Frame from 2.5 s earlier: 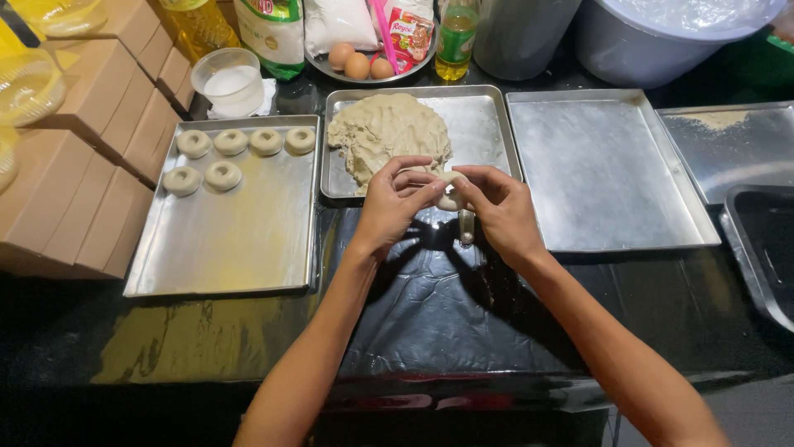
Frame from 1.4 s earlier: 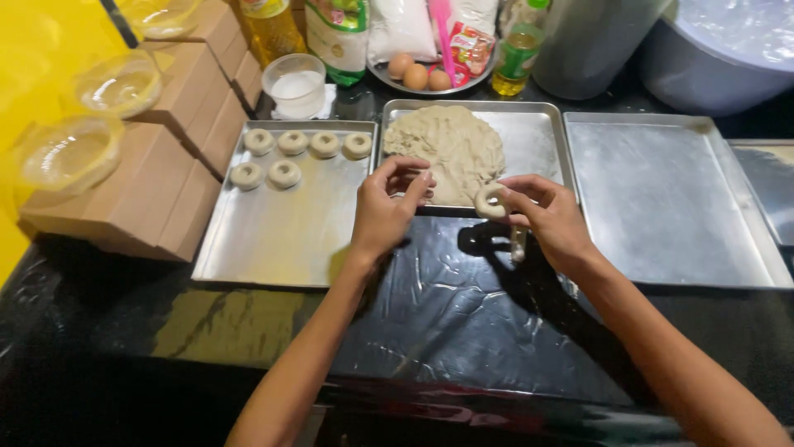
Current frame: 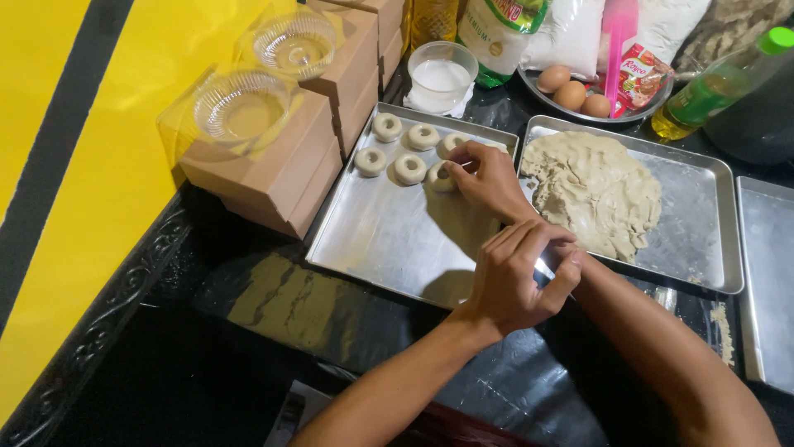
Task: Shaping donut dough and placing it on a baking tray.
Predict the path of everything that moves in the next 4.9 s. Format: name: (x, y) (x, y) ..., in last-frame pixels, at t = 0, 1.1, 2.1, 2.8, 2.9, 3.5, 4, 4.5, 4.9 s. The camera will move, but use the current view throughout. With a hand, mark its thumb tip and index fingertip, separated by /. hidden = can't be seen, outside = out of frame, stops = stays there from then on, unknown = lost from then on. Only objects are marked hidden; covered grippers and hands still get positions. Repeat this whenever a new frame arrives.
raw dough ring: (443, 176) (416, 180) (561, 211) stops
left hand: (576, 254)/(565, 241) (518, 229)/(513, 225) (591, 255)/(576, 263) (630, 243)/(616, 239) (616, 227)/(605, 218) (611, 234)/(607, 223) (610, 235)/(610, 225) (602, 242)/(623, 223) (607, 249)/(620, 218)
right hand: (448, 164)/(450, 160) (436, 186)/(425, 172) (651, 206)/(656, 190) (629, 251)/(661, 240) (615, 257)/(646, 244) (596, 241)/(634, 241) (598, 241)/(623, 230) (615, 238)/(629, 239) (624, 239)/(640, 238)

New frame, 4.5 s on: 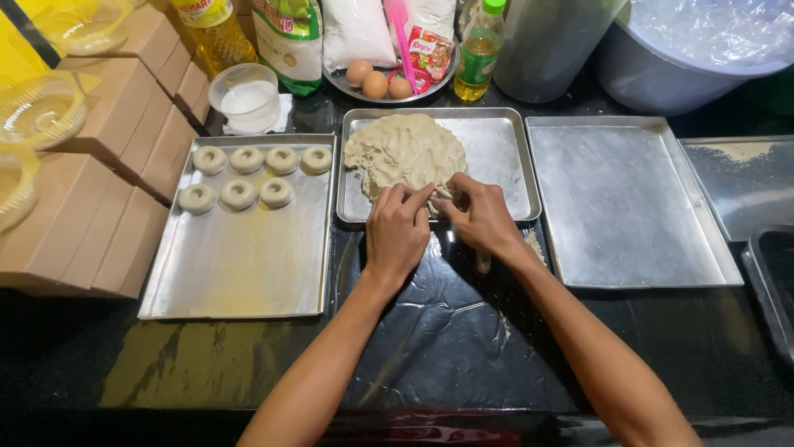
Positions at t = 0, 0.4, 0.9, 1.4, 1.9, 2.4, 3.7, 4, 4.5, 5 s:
small piece of dough: hidden hidden hidden hidden hidden hidden (454, 199) (486, 178) (492, 177) (458, 197)
right hand: (437, 201)/(452, 199) (448, 200)/(464, 196) (445, 190)/(450, 187) (433, 215)/(453, 190) (439, 209)/(452, 190) (435, 210)/(451, 192) (446, 207)/(454, 192) (472, 173)/(470, 170) (474, 195)/(473, 167) (446, 195)/(442, 210)

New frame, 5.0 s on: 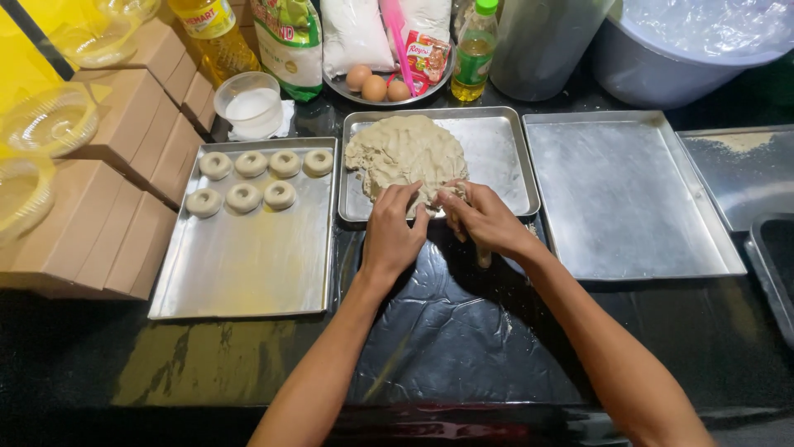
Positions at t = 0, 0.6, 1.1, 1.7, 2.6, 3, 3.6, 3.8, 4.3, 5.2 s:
small piece of dough: (454, 195) (449, 204) (467, 177) (482, 185) (471, 185) (465, 188) (451, 194) (425, 214) (406, 208) (394, 201)
left hand: (421, 204)/(419, 183) (417, 199)/(415, 181) (422, 202)/(426, 187) (451, 227)/(454, 210) (440, 224)/(445, 213) (441, 228)/(433, 204) (415, 189)/(413, 189) (417, 191)/(442, 214) (398, 180)/(423, 200) (410, 188)/(420, 185)
right hand: (442, 194)/(439, 208) (438, 198)/(426, 203) (471, 177)/(455, 159) (472, 179)/(469, 171) (461, 187)/(460, 174) (451, 208)/(455, 174) (442, 201)/(439, 186) (421, 229)/(407, 198) (445, 193)/(447, 177) (436, 202)/(434, 198)

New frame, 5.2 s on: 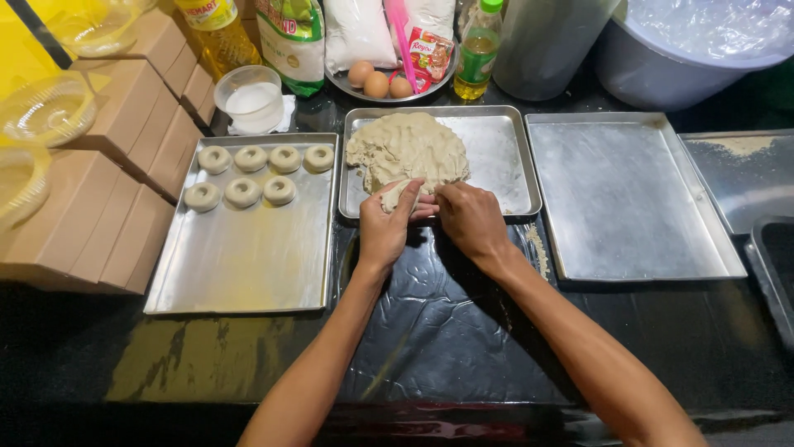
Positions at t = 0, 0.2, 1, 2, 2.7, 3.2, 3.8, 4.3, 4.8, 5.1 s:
small piece of dough: (398, 197) (401, 195) (422, 204) (417, 201) (431, 208) (438, 207) (451, 200) (458, 187) (458, 192) (452, 190)
left hand: (415, 184)/(424, 181) (419, 187)/(424, 180) (430, 191)/(448, 188) (433, 196)/(440, 187) (430, 189)/(452, 191) (430, 190)/(447, 190) (436, 195)/(445, 201) (443, 198)/(444, 210) (444, 200)/(448, 210) (451, 208)/(447, 213)
right hand: (441, 199)/(439, 195) (443, 197)/(442, 186) (441, 200)/(442, 188) (465, 177)/(459, 175) (456, 177)/(449, 174) (447, 194)/(442, 181) (438, 209)/(445, 217) (452, 189)/(457, 205) (450, 193)/(446, 193) (450, 185)/(450, 201)

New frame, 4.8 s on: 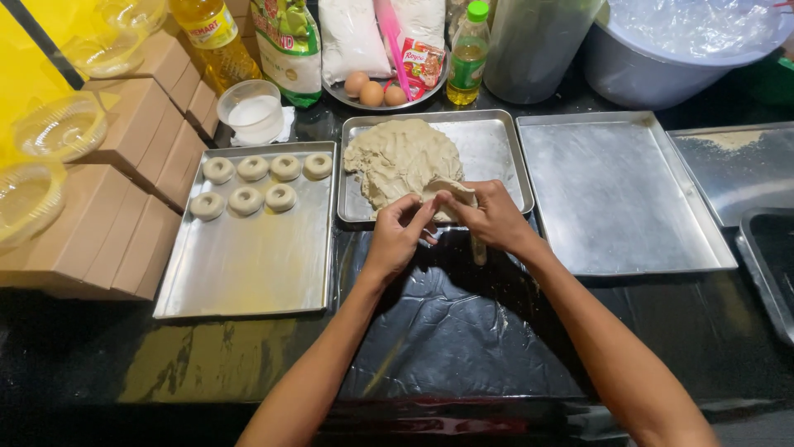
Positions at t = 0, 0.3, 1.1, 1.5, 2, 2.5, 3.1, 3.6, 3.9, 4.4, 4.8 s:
small piece of dough: (448, 195) (442, 194) (443, 202) (430, 221) (406, 192) (405, 196) (406, 197) (407, 198) (409, 198) (413, 204) (410, 207)
left hand: (434, 203)/(440, 213) (442, 210)/(438, 216) (439, 208)/(438, 196) (421, 199)/(443, 198) (389, 184)/(402, 180) (383, 186)/(403, 179) (383, 188)/(402, 180) (385, 187)/(402, 181) (388, 187)/(405, 183) (425, 204)/(427, 194) (419, 202)/(420, 192)
right hand: (440, 196)/(437, 197) (440, 188)/(442, 204) (438, 196)/(433, 194) (435, 198)/(443, 216) (448, 187)/(451, 182) (432, 204)/(439, 191) (431, 200)/(438, 187) (443, 200)/(436, 188) (455, 185)/(451, 171) (431, 205)/(423, 192) (455, 191)/(456, 184)

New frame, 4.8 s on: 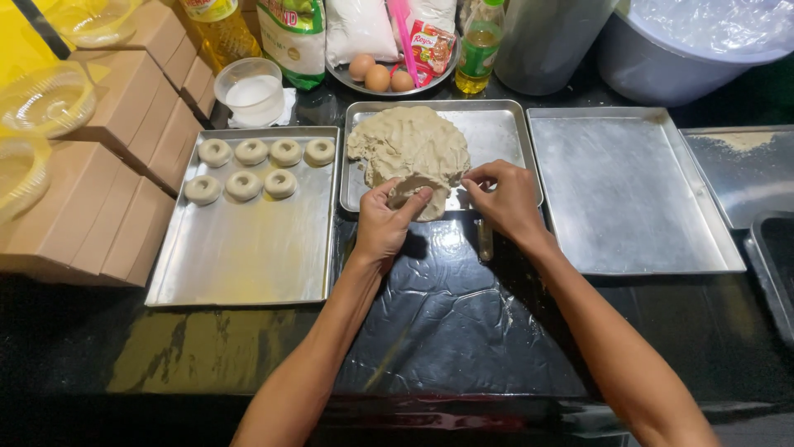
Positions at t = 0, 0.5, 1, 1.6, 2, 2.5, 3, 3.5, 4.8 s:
small piece of dough: (419, 197) (430, 201) (425, 201) (422, 195) (425, 195) (428, 203) (433, 208) (438, 210) (451, 193)
right hand: (465, 183)/(466, 175) (459, 191)/(459, 181) (469, 179)/(474, 180) (442, 202)/(447, 191) (443, 197)/(450, 188) (443, 203)/(454, 204) (441, 199)/(451, 202) (438, 208)/(442, 213) (448, 183)/(450, 194)

